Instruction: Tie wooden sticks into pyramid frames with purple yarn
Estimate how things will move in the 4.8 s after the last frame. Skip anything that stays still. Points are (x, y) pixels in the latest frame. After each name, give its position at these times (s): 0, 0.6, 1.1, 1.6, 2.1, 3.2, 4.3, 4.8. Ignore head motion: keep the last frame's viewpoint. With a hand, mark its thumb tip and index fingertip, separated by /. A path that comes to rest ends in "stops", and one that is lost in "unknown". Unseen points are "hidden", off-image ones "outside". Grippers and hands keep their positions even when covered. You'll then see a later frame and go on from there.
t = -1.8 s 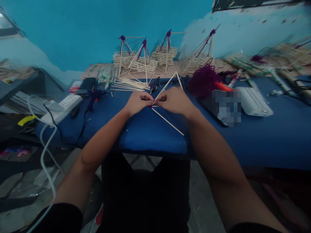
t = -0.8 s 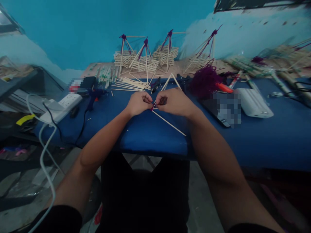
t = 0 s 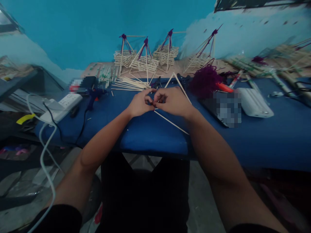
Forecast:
left hand: (152, 109)/(157, 93) (151, 109)/(158, 92) (151, 109)/(158, 92) (152, 110)/(159, 91) (153, 112)/(157, 91) (151, 111)/(156, 95) (154, 113)/(155, 99) (154, 109)/(156, 96)
right hand: (157, 104)/(155, 104) (156, 100)/(155, 102) (158, 107)/(156, 106) (158, 108)/(158, 107) (159, 106)/(156, 106) (160, 108)/(155, 110) stops

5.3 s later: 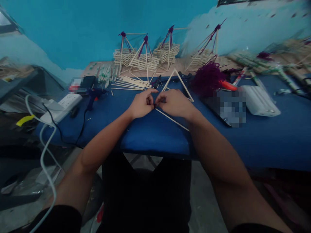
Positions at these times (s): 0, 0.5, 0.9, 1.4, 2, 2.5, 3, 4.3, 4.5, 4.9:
wooden stick pyramid frame tied with purple yarn: (168, 96) (168, 95) (168, 95) (167, 95) (167, 95) (167, 95) (167, 95) (167, 92) (164, 90) (160, 87)
left hand: (151, 107)/(158, 94) (147, 105)/(155, 96) (147, 106)/(154, 101) (148, 106)/(153, 107) (148, 108)/(152, 109) (148, 108)/(153, 110) (149, 106)/(152, 106) (152, 104)/(155, 104) stops
right hand: (160, 104)/(155, 106) (164, 103)/(157, 103) (164, 103)/(157, 104) (164, 102)/(159, 104) (162, 104)/(160, 106) (161, 104)/(159, 106) (162, 103)/(159, 105) (167, 103)/(160, 100) (166, 101)/(159, 99) (163, 97)/(157, 97)

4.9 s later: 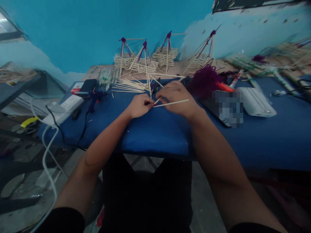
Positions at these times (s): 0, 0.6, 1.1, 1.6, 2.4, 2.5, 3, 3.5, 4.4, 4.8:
wooden stick pyramid frame tied with purple yarn: (159, 89) (155, 86) (155, 86) (154, 84) (159, 80) (159, 79) (159, 79) (160, 78) (156, 79) (157, 79)
left hand: (150, 105)/(154, 106) (151, 107)/(153, 106) (150, 106)/(152, 106) (153, 106)/(153, 103) (152, 98)/(153, 91) (152, 98)/(155, 93) (153, 96)/(151, 91) (155, 100)/(154, 95) (152, 95)/(149, 95) (152, 96)/(149, 96)
right hand: (162, 98)/(156, 99) (159, 102)/(155, 102) (157, 104)/(153, 105) (157, 102)/(150, 101) (158, 97)/(152, 92) (158, 97)/(152, 90) (157, 96)/(152, 91) (157, 95)/(154, 90) (155, 95)/(154, 95) (154, 97)/(152, 98)

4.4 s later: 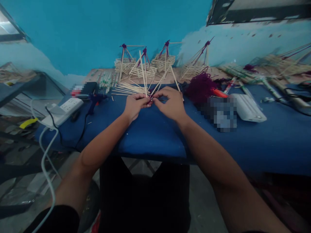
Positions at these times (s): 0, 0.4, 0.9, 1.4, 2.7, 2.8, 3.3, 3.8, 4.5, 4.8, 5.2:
right hand: (154, 99)/(153, 99) (153, 101)/(152, 101) (153, 104)/(151, 105) (154, 102)/(154, 101) (156, 98)/(156, 99) (154, 98)/(155, 99) (154, 98)/(153, 101) (155, 94)/(157, 101) (162, 89)/(163, 96) (155, 98)/(153, 97) (153, 98)/(153, 100)

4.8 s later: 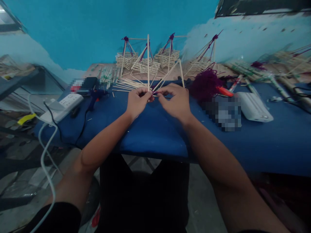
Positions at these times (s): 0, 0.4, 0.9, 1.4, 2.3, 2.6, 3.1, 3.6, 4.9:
wooden stick pyramid frame tied with purple yarn: (159, 77) (159, 78) (159, 78) (164, 78) (163, 78) (163, 78) (164, 78) (165, 77) (166, 80)
left hand: (152, 92)/(150, 95) (152, 92)/(151, 95) (151, 92)/(150, 95) (155, 93)/(153, 96) (152, 92)/(152, 95) (153, 92)/(152, 95) (153, 93)/(152, 96) (155, 93)/(153, 96) (154, 101)/(154, 98)

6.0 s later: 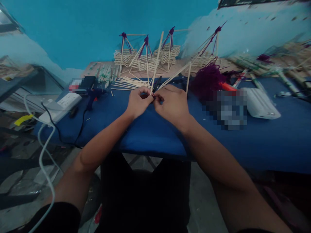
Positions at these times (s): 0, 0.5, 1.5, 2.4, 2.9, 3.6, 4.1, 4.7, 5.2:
left hand: (151, 98)/(150, 97) (155, 93)/(150, 92) (152, 97)/(153, 94) (153, 100)/(154, 101) (152, 101)/(151, 100) (154, 101)/(154, 95) (157, 100)/(154, 96) (155, 100)/(152, 94) (155, 96)/(153, 95)
right hand: (156, 99)/(153, 98) (158, 95)/(155, 97) (159, 95)/(155, 95) (157, 99)/(154, 100) (159, 98)/(156, 98) (159, 98)/(155, 98) (156, 98)/(155, 94) (160, 92)/(159, 93) (157, 95)/(159, 95)

